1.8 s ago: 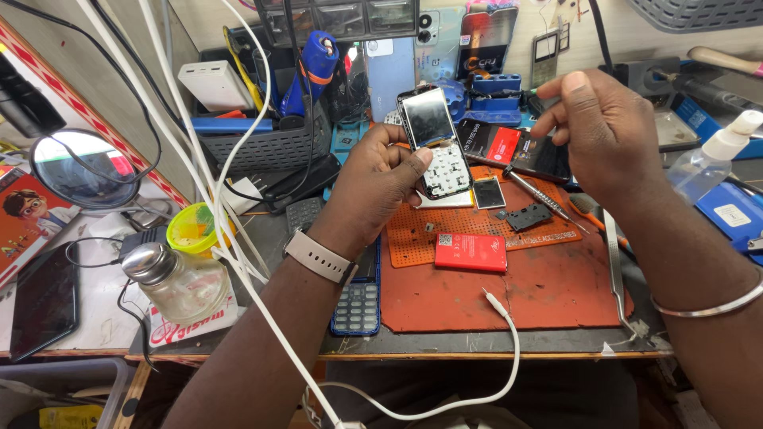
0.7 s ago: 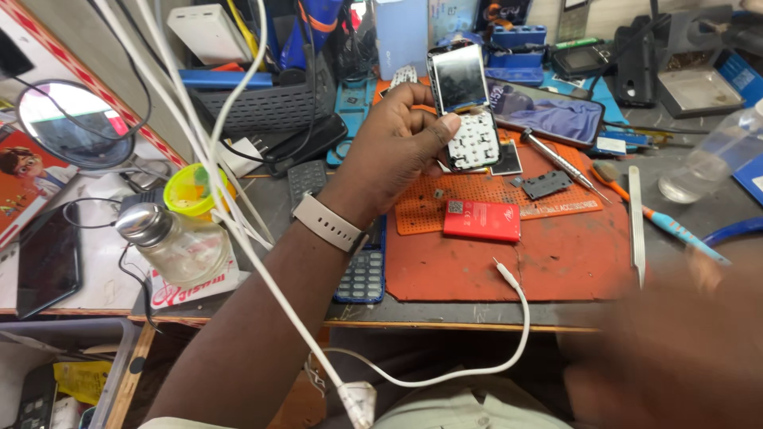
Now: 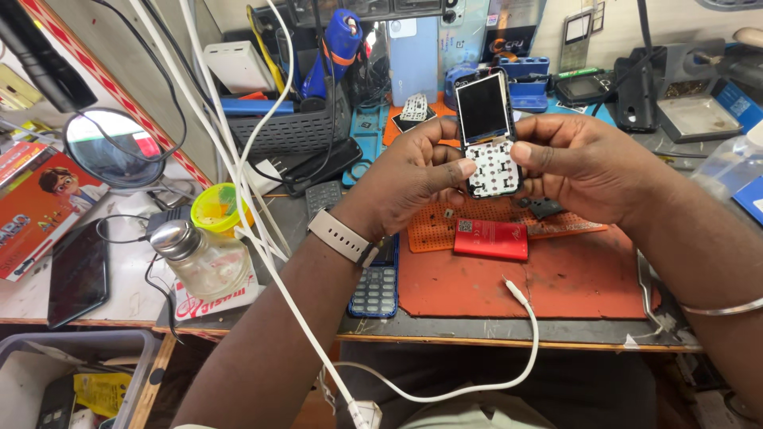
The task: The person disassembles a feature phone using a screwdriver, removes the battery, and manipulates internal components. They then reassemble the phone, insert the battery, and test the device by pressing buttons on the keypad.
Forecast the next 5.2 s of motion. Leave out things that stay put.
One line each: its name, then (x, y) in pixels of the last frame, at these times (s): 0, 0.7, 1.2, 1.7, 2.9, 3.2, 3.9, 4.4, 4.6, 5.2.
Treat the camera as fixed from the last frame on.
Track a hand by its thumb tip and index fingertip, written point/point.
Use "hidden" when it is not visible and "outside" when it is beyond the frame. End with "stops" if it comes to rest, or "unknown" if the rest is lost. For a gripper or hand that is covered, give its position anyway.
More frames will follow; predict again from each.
opened black feature phone: (488, 135) (491, 136) (492, 130) (488, 133) (449, 120) (450, 120) (451, 119) (448, 120) (448, 121) (433, 111)
silver precision screwdriver: hidden hidden hidden hidden (553, 130) (542, 140) (540, 131) (546, 134) (542, 138) (553, 142)
left hand: (476, 163)/(480, 138) (474, 183)/(483, 140) (469, 194)/(483, 126) (477, 176)/(482, 138) (451, 151)/(445, 124) (453, 150)/(444, 123) (454, 148)/(447, 124) (452, 146)/(446, 125) (452, 146)/(446, 126) (449, 140)/(440, 117)
right hand: (519, 147)/(495, 145) (506, 161)/(487, 143) (506, 156)/(489, 137) (504, 159)/(485, 141) (528, 155)/(538, 129) (510, 168)/(517, 144) (507, 157)/(517, 138) (512, 156)/(525, 137) (510, 160)/(522, 142) (509, 166)/(508, 150)

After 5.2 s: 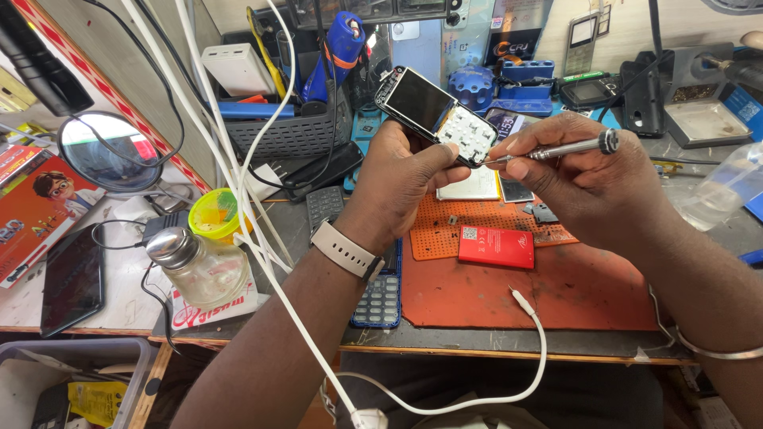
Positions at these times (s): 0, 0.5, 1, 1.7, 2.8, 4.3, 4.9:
opened black feature phone: (438, 117) (435, 114) (445, 111) (460, 113) (463, 113) (461, 132) (507, 178)
silver precision screwdriver: (560, 149) (571, 152) (573, 127) (548, 146) (543, 148) (550, 146) (562, 134)
left hand: (454, 145)/(445, 123) (456, 140)/(452, 124) (460, 140)/(456, 117) (476, 156)/(475, 127) (479, 155)/(475, 128) (463, 155)/(456, 132) (493, 201)/(502, 165)
right hand: (515, 172)/(514, 157) (521, 170)/(511, 158) (544, 142)/(532, 138) (510, 178)/(506, 176) (506, 178)/(505, 179) (508, 180)/(508, 166) (513, 151)/(534, 156)

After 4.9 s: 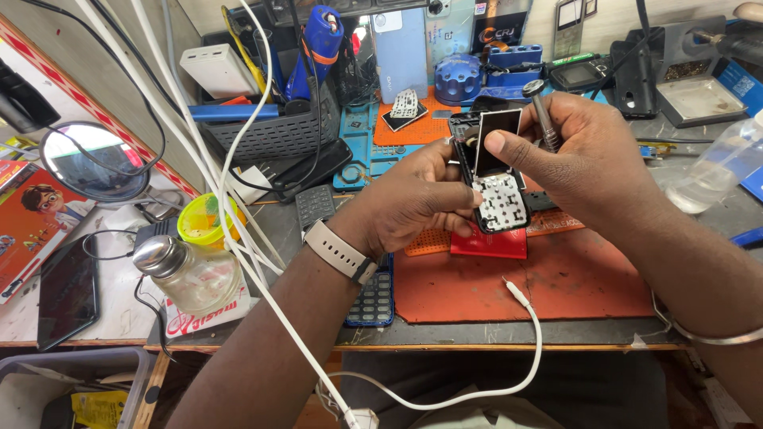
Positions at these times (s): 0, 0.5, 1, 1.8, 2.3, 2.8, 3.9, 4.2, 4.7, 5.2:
opened black feature phone: (492, 170) (476, 151) (455, 137) (459, 143) (449, 133) (451, 133) (450, 136) (452, 137) (448, 135) (463, 152)
silver precision screwdriver: (545, 123) (567, 99) (545, 134) (538, 141) (557, 120) (544, 128) (540, 132) (536, 135) (569, 102) (507, 154)
left hand: (478, 195)/(487, 157) (463, 176)/(472, 143) (450, 164)/(447, 119) (455, 168)/(454, 124) (447, 157)/(442, 121) (449, 158)/(444, 127) (448, 162)/(445, 127) (451, 163)/(447, 132) (451, 160)/(451, 129) (463, 177)/(453, 146)
right hand: (496, 143)/(519, 147) (535, 109)/(537, 147) (528, 141)/(507, 160) (513, 155)/(502, 170) (519, 152)/(518, 144) (507, 160)/(506, 152) (502, 166)/(504, 155) (500, 168)/(502, 158) (530, 134)/(525, 124) (482, 191)/(473, 178)

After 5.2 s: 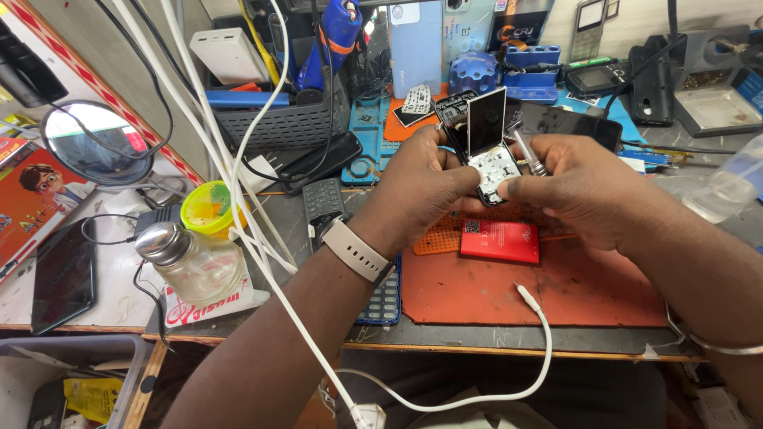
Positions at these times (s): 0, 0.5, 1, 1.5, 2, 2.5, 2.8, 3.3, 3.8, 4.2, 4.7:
opened black feature phone: (483, 149) (484, 148) (468, 140) (473, 144) (469, 138) (471, 135) (471, 137) (477, 140) (476, 139) (478, 136) (473, 133)
silver precision screwdriver: (528, 154) (527, 151) (519, 180) (503, 195) (504, 183) (512, 171) (510, 171) (519, 165) stops
left hand: (482, 175)/(472, 142) (477, 177)/(473, 148) (472, 168)/(458, 136) (476, 172)/(467, 138) (475, 173)/(467, 140) (478, 171)/(467, 141) (480, 170)/(468, 140) (484, 174)/(474, 145) (482, 173)/(470, 145) (481, 174)/(472, 144) (477, 167)/(473, 134)
right hand: (501, 190)/(491, 176) (497, 190)/(486, 171) (497, 204)/(498, 178) (497, 208)/(495, 191) (492, 199)/(492, 177) (492, 197)/(495, 183) (491, 195)/(495, 181) (493, 195)/(493, 194) (489, 195)/(496, 196) (494, 193)/(502, 186) (506, 189)/(506, 178)

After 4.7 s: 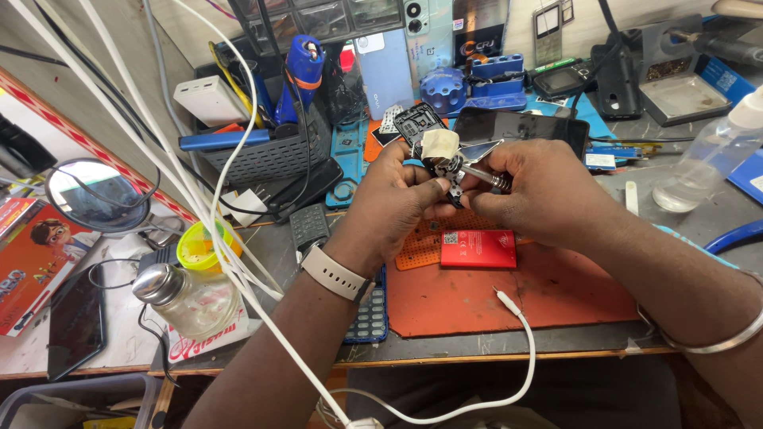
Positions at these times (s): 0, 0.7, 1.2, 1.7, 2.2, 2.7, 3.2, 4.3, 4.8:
opened black feature phone: (438, 150) (443, 159) (451, 162) (443, 164) (436, 160) (449, 164) (465, 178) (451, 165) (462, 176)
silver precision screwdriver: (482, 175) (495, 144) (511, 152) (500, 160) (501, 167) (535, 122) (525, 124) hidden (527, 128)
left hand: (446, 181)/(440, 150) (438, 178)/(432, 149) (451, 177)/(444, 156) (444, 173)/(443, 152) (438, 169)/(433, 147) (447, 173)/(444, 159) (460, 187)/(459, 166) (452, 178)/(445, 158) (459, 189)/(452, 165)
right hand: (474, 200)/(475, 189) (489, 176)/(480, 169) (501, 157)/(483, 174) (493, 161)/(476, 178) (478, 183)/(470, 185) (501, 130)/(497, 132) (487, 157)/(492, 134) (460, 208)/(463, 163) (486, 171)/(490, 126)

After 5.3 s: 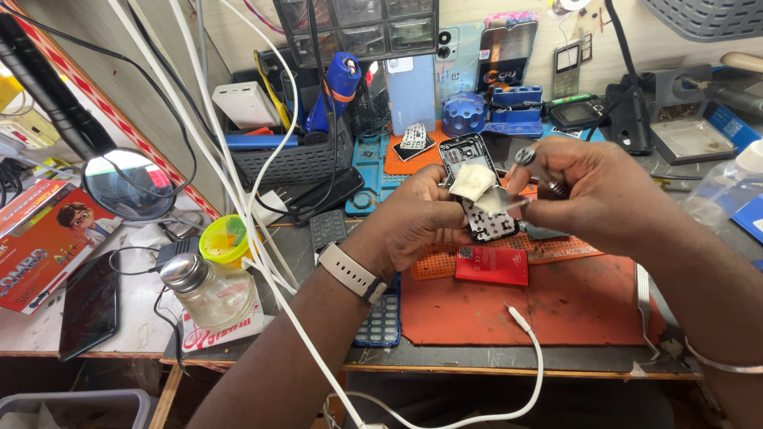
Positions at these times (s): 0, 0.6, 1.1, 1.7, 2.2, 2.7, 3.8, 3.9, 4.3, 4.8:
opened black feature phone: (478, 188) (490, 212) (493, 211) (493, 212) (496, 212) (495, 212) (498, 198) (496, 200) (487, 196) (489, 197)
silver precision screwdriver: (542, 175) (530, 185) (534, 175) (536, 171) (536, 167) (532, 172) (550, 174) (547, 175) (542, 179) (538, 179)
left hand: (468, 215)/(469, 181) (472, 235)/(484, 195) (477, 236)/(484, 200) (488, 226)/(488, 193) (493, 228)/(493, 199) (487, 219)/(490, 196) (493, 188)/(483, 193) (488, 177)/(490, 193) (487, 189)/(476, 186) (487, 190)/(477, 182)
right hand: (517, 210)/(514, 197) (503, 226)/(496, 179) (509, 202)/(510, 195) (503, 195)/(507, 156) (506, 187)/(513, 175) (507, 180)/(518, 168) (519, 175)/(526, 158) (518, 177)/(524, 160) (505, 204)/(518, 160) (505, 191)/(515, 166)

